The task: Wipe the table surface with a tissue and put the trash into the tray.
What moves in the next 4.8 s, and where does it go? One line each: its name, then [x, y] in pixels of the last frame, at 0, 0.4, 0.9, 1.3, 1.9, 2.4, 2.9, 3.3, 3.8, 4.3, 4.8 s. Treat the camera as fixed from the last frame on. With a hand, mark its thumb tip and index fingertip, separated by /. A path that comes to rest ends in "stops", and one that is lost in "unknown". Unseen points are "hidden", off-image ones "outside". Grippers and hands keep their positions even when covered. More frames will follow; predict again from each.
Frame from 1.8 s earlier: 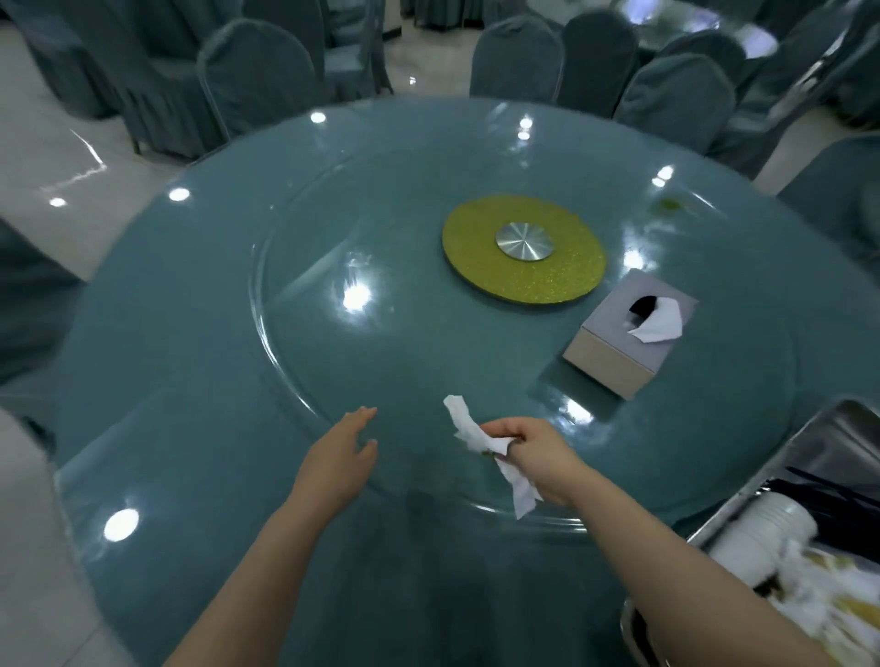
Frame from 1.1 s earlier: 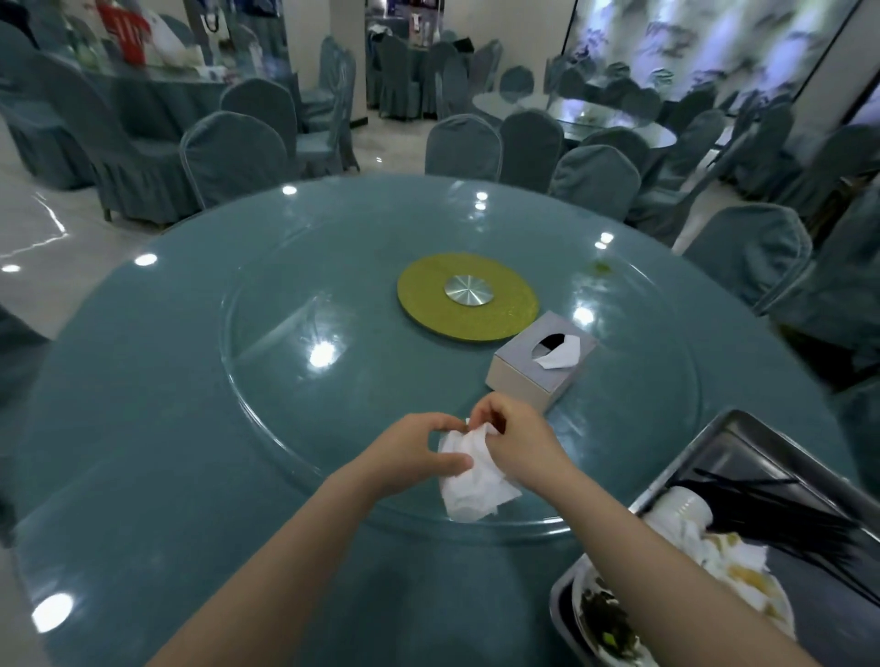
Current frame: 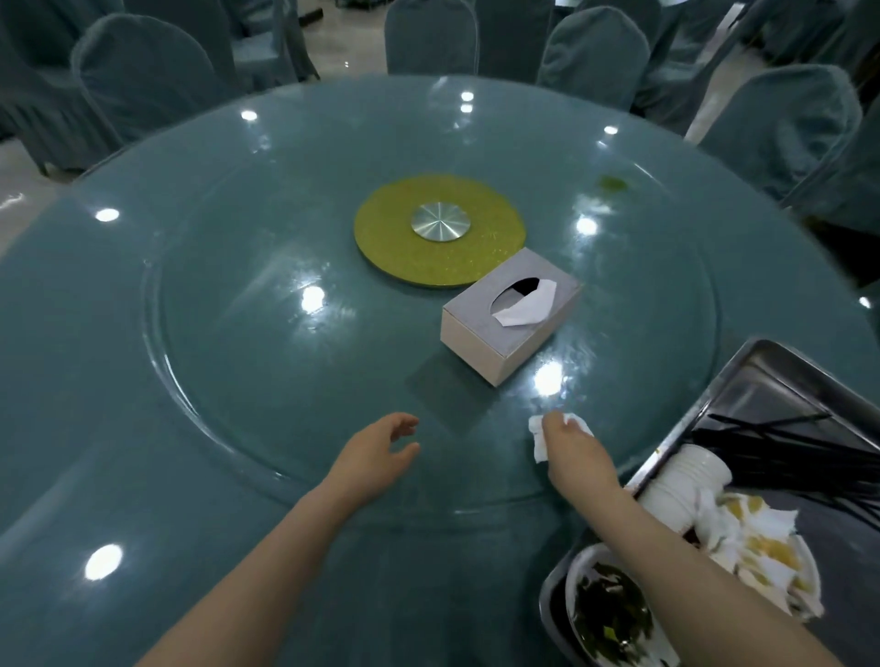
white paper tissue: [547, 432] [508, 452] [455, 458] [537, 428] [482, 436] [540, 443] [466, 452] [579, 431] [429, 449] [535, 381] [435, 415]
left hand: [414, 443]/[415, 418] [400, 451]/[404, 427] [376, 472]/[364, 421] [326, 446]/[288, 401] [376, 448]/[353, 398] [428, 446]/[408, 391] [447, 485]/[403, 404] [410, 494]/[373, 403] [387, 496]/[356, 399] stops
right hand: [564, 451]/[553, 426] [526, 476]/[497, 442] [467, 460]/[442, 441] [558, 440]/[535, 408] [486, 433]/[479, 423] [551, 452]/[545, 437] [475, 478]/[463, 466] [588, 440]/[585, 418] [438, 466]/[431, 452] [544, 389]/[544, 367] [450, 432]/[444, 405]

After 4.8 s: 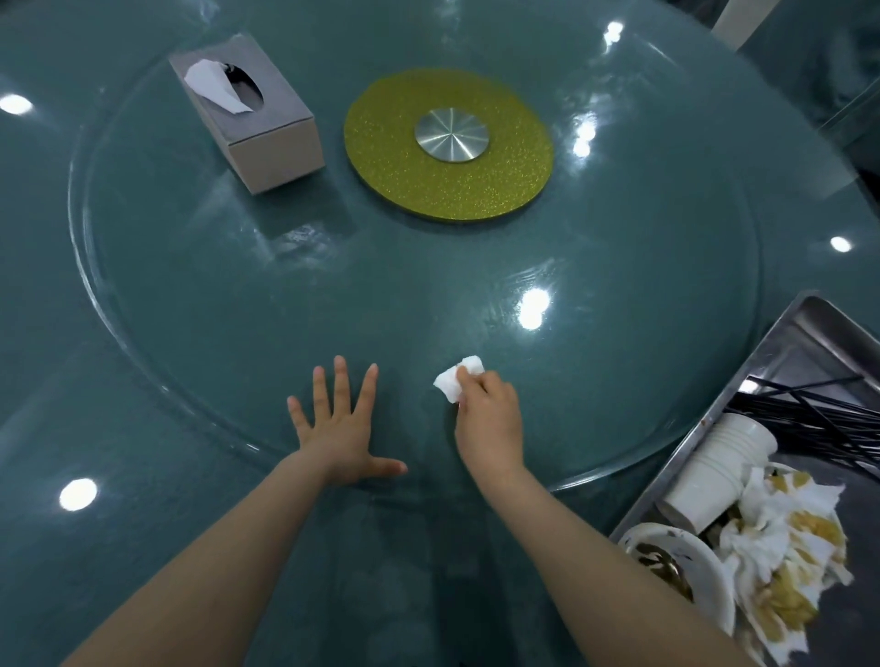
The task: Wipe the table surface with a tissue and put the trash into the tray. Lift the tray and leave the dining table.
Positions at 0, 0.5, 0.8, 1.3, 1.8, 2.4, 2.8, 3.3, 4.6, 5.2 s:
white paper tissue: [457, 378] [507, 376] [553, 320] [421, 403] [453, 433] [586, 314] [477, 292] [414, 437] outside outside
steel tray with dishes and trash: [787, 495] [787, 495] [787, 495] [787, 495] [787, 495] [787, 495] [787, 495] [787, 495] [787, 495] [803, 567]
left hand: [408, 475]/[369, 363] [409, 475]/[371, 363] [408, 476]/[369, 364] [409, 473]/[367, 362] [409, 473]/[364, 360] [401, 473]/[365, 360] [394, 470]/[362, 359] [390, 495]/[358, 409] [779, 551]/[783, 484] [718, 476]/[717, 443]
right hand: [475, 399]/[466, 367] [524, 395]/[507, 366] [561, 326]/[560, 315] [444, 426]/[420, 390] [481, 445]/[456, 418] [601, 326]/[598, 306] [494, 306]/[488, 278] [448, 451]/[410, 426] outside outside

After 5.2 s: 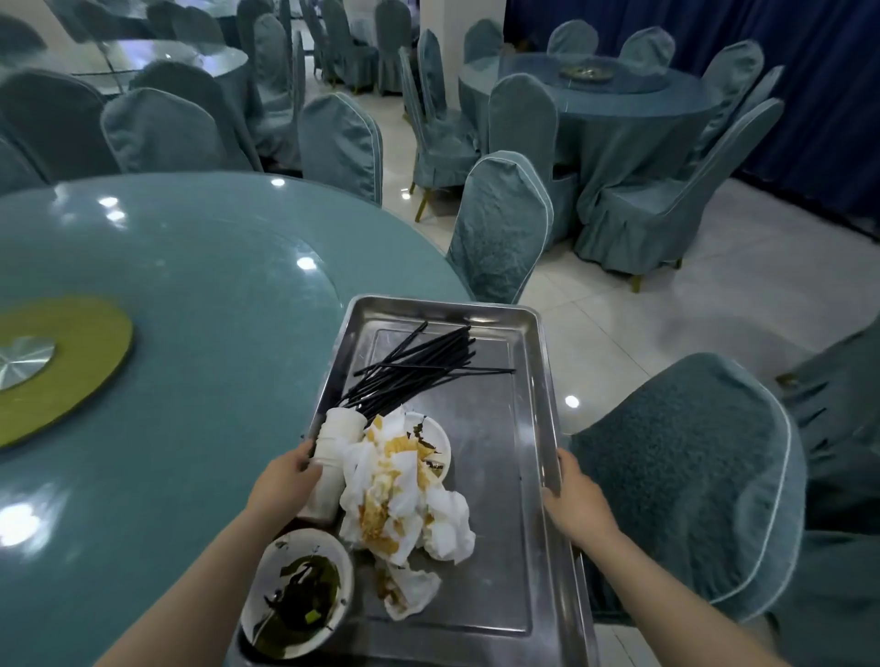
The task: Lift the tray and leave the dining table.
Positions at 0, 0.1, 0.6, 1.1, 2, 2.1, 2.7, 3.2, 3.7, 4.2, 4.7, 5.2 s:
white paper tissue: [447, 524] [450, 523] [467, 535] [489, 609] hidden hidden hidden hidden hidden hidden hidden hidden
steel tray with dishes and trash: [437, 470] [437, 469] [437, 480] [455, 484] outside outside hidden hidden hidden hidden hidden hidden
left hand: [315, 467]/[317, 442] [315, 466]/[326, 452] [311, 484]/[315, 486] [283, 511]/[300, 475] outside outside outside unknown
right hand: [542, 487]/[555, 443] [553, 488]/[558, 440] [562, 495]/[565, 436] [621, 520]/[619, 451] unknown

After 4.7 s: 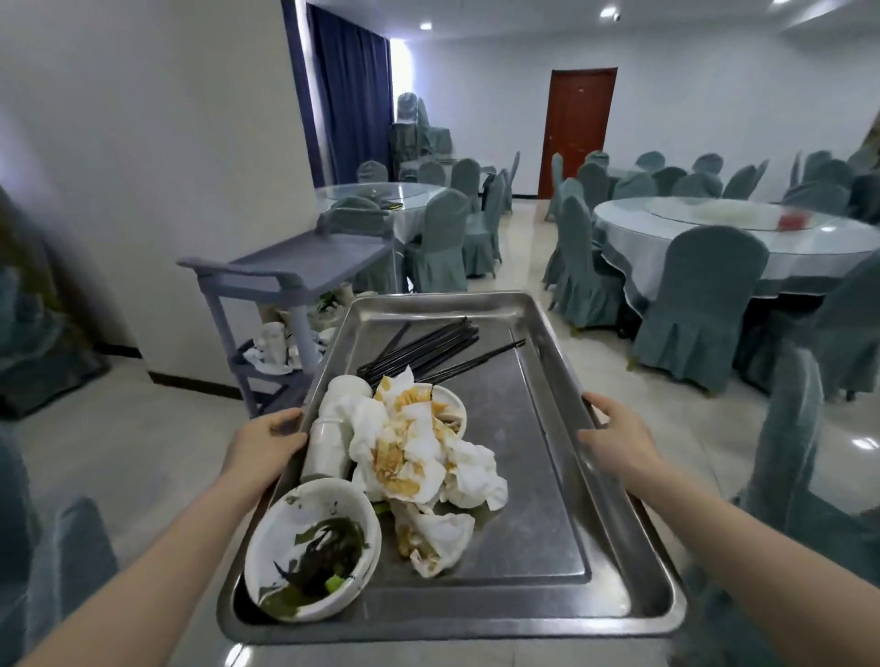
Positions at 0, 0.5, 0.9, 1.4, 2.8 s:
white paper tissue: [473, 474] [434, 320] [409, 273] [365, 254] [338, 266]
steel tray with dishes and trash: [445, 443] [418, 307] [397, 264] [355, 247] [332, 259]
left hand: [308, 434]/[304, 409] [339, 300]/[326, 288] [324, 250]/[315, 249] [287, 240]/[284, 238] [266, 239]/[266, 240]
right hand: [582, 435]/[577, 392] [494, 298]/[495, 277] [454, 259]/[457, 245] [400, 239]/[400, 230] [370, 249]/[373, 242]

